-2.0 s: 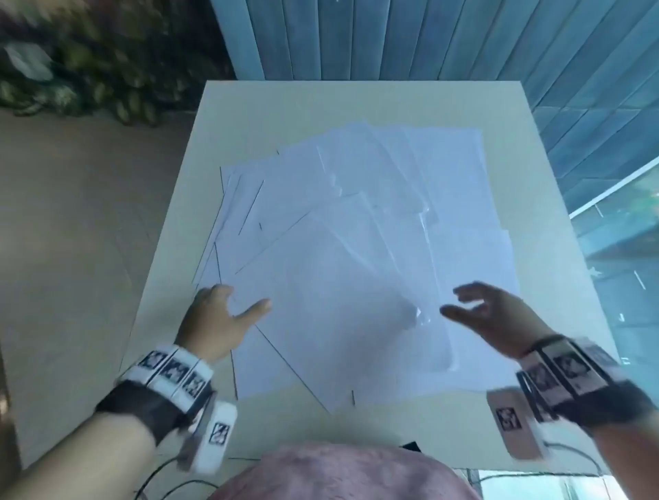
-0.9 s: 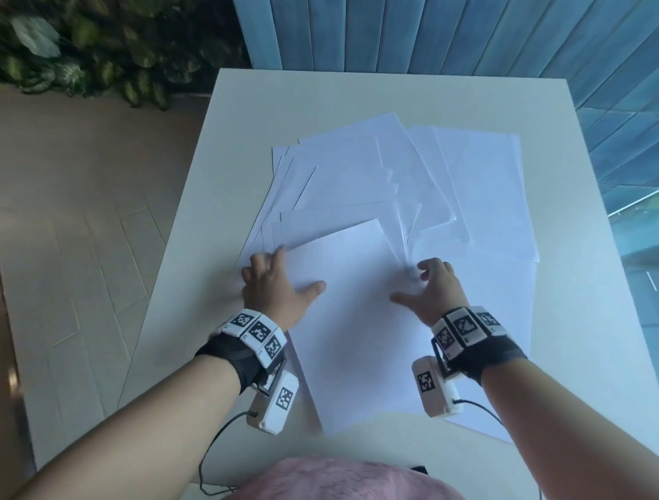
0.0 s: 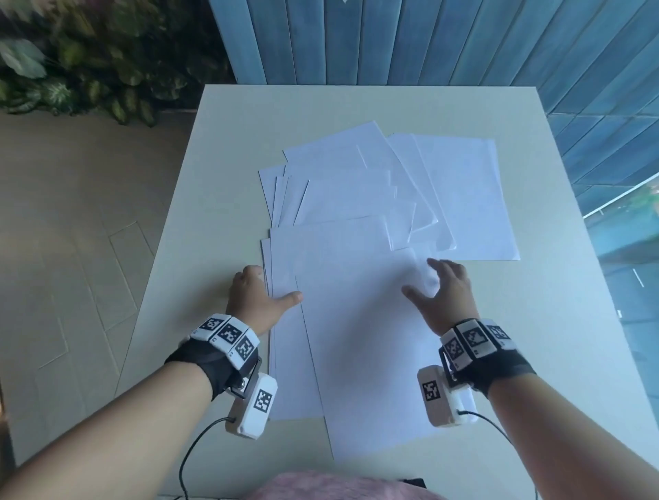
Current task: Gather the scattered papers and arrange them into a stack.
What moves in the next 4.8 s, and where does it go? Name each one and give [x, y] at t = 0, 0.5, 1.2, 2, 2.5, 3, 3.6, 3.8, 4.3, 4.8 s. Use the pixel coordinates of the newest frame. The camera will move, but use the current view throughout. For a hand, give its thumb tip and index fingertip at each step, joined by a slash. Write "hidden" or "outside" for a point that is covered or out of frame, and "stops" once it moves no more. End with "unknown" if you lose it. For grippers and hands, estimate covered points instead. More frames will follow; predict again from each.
stack of white paper sheets: [366, 283] [362, 288] [361, 272] [362, 255] [362, 256] [361, 265] [372, 274] stops
left hand: [300, 295]/[260, 272] [326, 303]/[290, 271] [314, 286]/[279, 255] [313, 254]/[276, 230] [317, 253]/[272, 234] [325, 248]/[279, 235] [332, 249]/[293, 230] [338, 247]/[297, 230] [334, 252]/[298, 232] [338, 255]/[301, 230]
right hand: [405, 285]/[432, 259] [379, 299]/[418, 278] [388, 280]/[414, 252] [376, 223]/[411, 187] [380, 225]/[422, 185] [381, 233]/[411, 186] [397, 238]/[437, 206] [400, 235]/[436, 205] [404, 245]/[432, 227] [401, 246]/[420, 225]

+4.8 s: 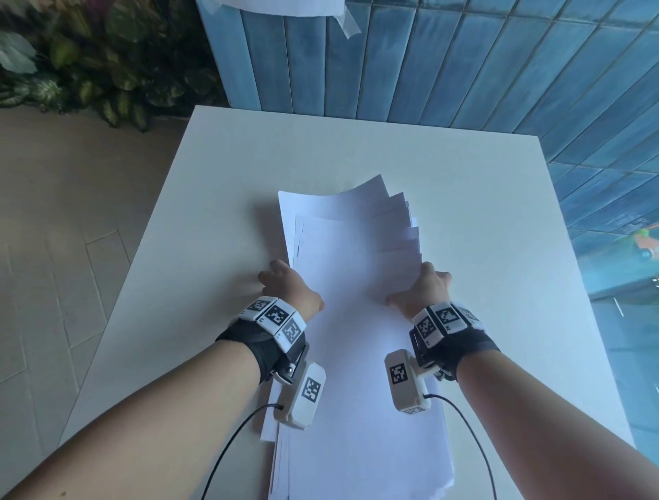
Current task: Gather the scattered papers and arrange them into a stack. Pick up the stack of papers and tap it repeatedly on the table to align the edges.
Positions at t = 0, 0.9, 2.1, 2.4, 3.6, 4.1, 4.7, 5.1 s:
stack of white paper sheets: [357, 335] [357, 337] [353, 349] [348, 351] [389, 120] [386, 162] [394, 219] [392, 211]
left hand: [322, 308]/[284, 276] [312, 306]/[287, 278] [320, 306]/[283, 291] [318, 310]/[284, 294] [327, 188]/[325, 182] [331, 222]/[318, 199] [332, 236]/[303, 189] [323, 218]/[306, 197]
right hand: [392, 303]/[414, 279] [395, 299]/[412, 265] [394, 306]/[410, 270] [380, 317]/[391, 299] [458, 199]/[460, 193] [445, 233]/[476, 188] [425, 253]/[456, 212] [422, 245]/[433, 226]

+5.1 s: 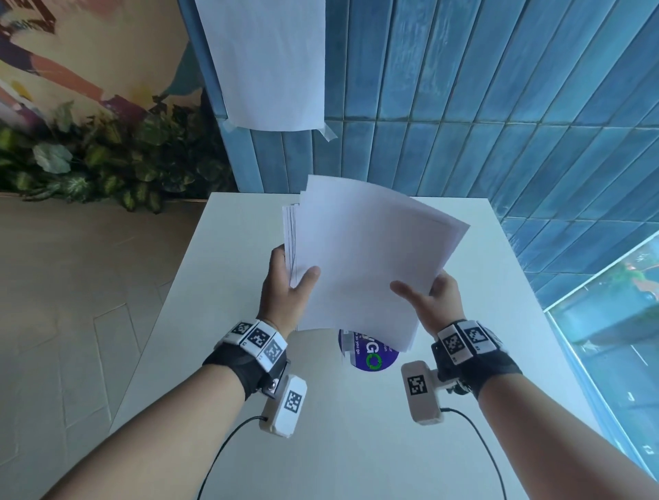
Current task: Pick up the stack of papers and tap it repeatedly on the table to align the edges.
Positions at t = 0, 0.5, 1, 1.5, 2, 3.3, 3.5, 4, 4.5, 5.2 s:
stack of white paper sheets: [368, 261] [363, 270] [361, 264] [361, 270] [357, 268] [349, 260] [357, 279] [358, 288] [353, 289] [353, 296]
left hand: [316, 269]/[302, 255] [315, 274]/[292, 251] [308, 261]/[293, 251] [314, 280]/[298, 263] [316, 286]/[296, 254] [310, 245]/[313, 232] [325, 247]/[332, 237] [276, 285]/[270, 253] [285, 276]/[277, 261] [289, 293]/[274, 287]
right hand: [394, 285]/[400, 271] [391, 277]/[419, 250] [397, 270]/[413, 253] [388, 289]/[394, 281] [384, 290]/[397, 269] [407, 255]/[469, 207] [387, 251]/[398, 220] [421, 271]/[422, 269] [413, 286]/[414, 285] [401, 301]/[416, 287]

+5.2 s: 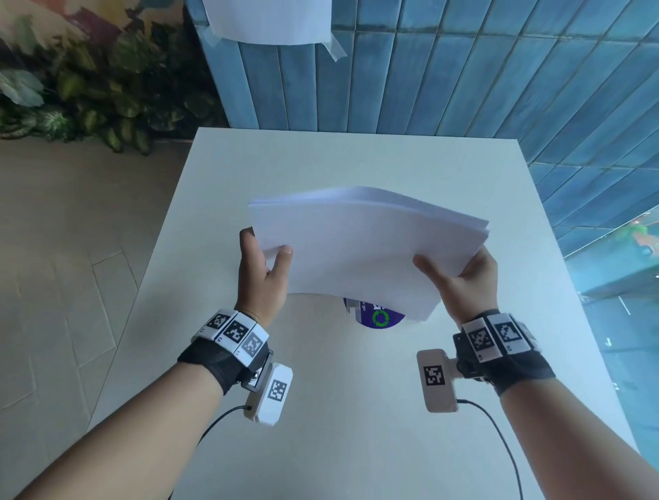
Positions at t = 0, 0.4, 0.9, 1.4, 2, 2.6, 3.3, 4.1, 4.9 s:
stack of white paper sheets: [362, 250] [357, 252] [361, 252] [360, 248] [363, 253] [361, 246] [358, 241] [357, 249] [372, 274]
left hand: [289, 246]/[271, 238] [289, 258]/[269, 245] [289, 262]/[269, 248] [286, 252]/[272, 245] [289, 264]/[272, 259] [288, 259]/[271, 251] [280, 260]/[263, 253] [280, 275]/[270, 271] [316, 250]/[298, 177]
right hand: [417, 257]/[437, 241] [415, 265]/[430, 248] [413, 267]/[441, 241] [417, 262]/[431, 245] [408, 274]/[426, 256] [412, 268]/[422, 255] [416, 262]/[422, 253] [413, 273]/[416, 277] [431, 251]/[423, 247]

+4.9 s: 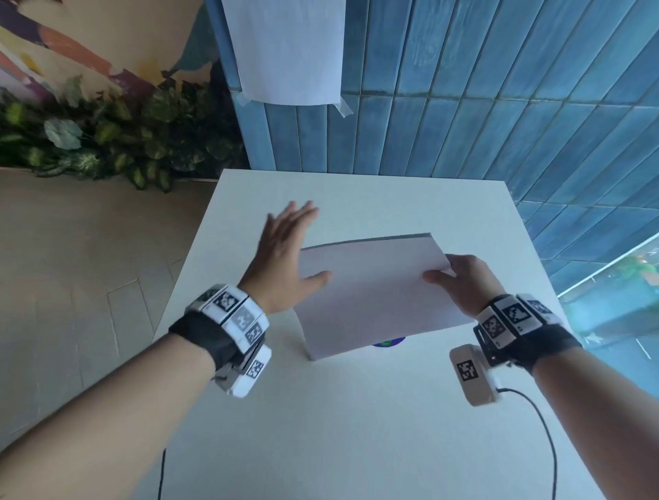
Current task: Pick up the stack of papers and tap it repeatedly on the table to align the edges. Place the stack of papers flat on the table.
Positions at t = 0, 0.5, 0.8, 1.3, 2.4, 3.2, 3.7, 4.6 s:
stack of white paper sheets: [376, 294] [384, 263] [385, 258] [374, 262] [375, 258] [374, 326] stops
left hand: [328, 270]/[315, 210] [332, 245]/[334, 235] [332, 250]/[336, 231] [324, 272]/[316, 247] [316, 276]/[313, 277] [322, 322]/[320, 325] [323, 319]/[313, 309] [316, 322]/[315, 307]
right hand: [427, 273]/[420, 270] [430, 246]/[450, 216] [425, 262]/[435, 245] [412, 270]/[430, 248] [418, 269]/[420, 253] [415, 313]/[420, 299] [414, 313]/[420, 298] [424, 313]/[419, 304]

